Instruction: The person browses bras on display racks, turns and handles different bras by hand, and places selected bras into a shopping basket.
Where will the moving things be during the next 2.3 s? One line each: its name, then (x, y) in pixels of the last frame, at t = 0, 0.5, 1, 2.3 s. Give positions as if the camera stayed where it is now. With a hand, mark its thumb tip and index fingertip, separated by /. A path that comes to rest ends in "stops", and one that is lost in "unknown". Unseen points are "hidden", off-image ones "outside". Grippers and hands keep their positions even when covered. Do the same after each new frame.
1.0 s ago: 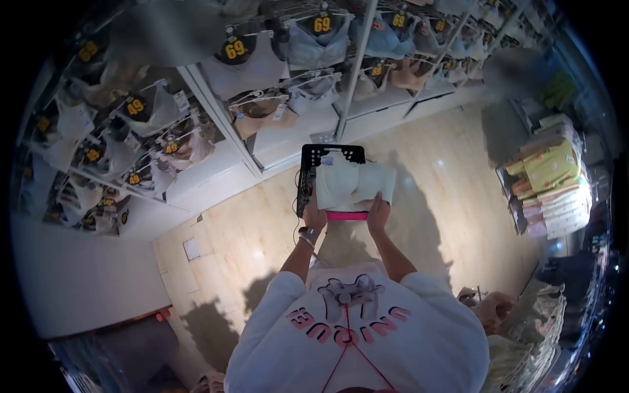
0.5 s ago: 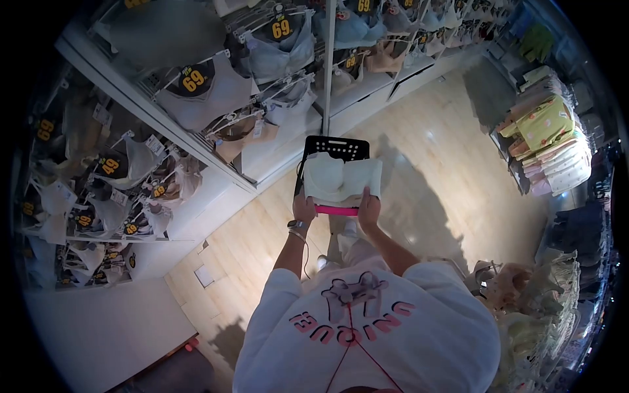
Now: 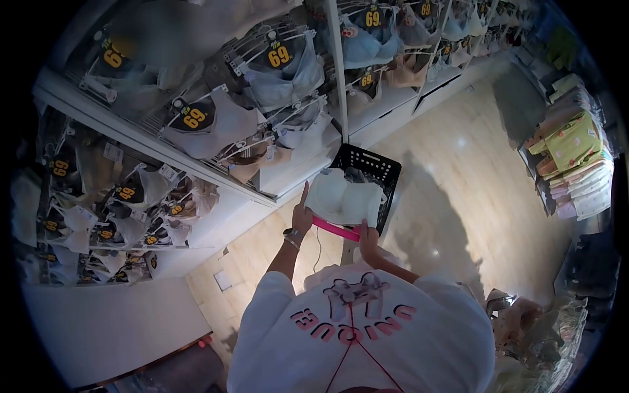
white bra: (344, 199) (362, 187) (355, 184) (377, 139)
black shopping basket with pink handle: (364, 185) (373, 162) (365, 156) (419, 171)
left hand: (307, 208)/(305, 184) (320, 190)/(312, 172) (329, 175)/(326, 156) (361, 135)/(374, 128)
right hand: (363, 221)/(359, 226) (390, 217)/(386, 222) (375, 218)/(372, 224) (580, 327)/(588, 319)

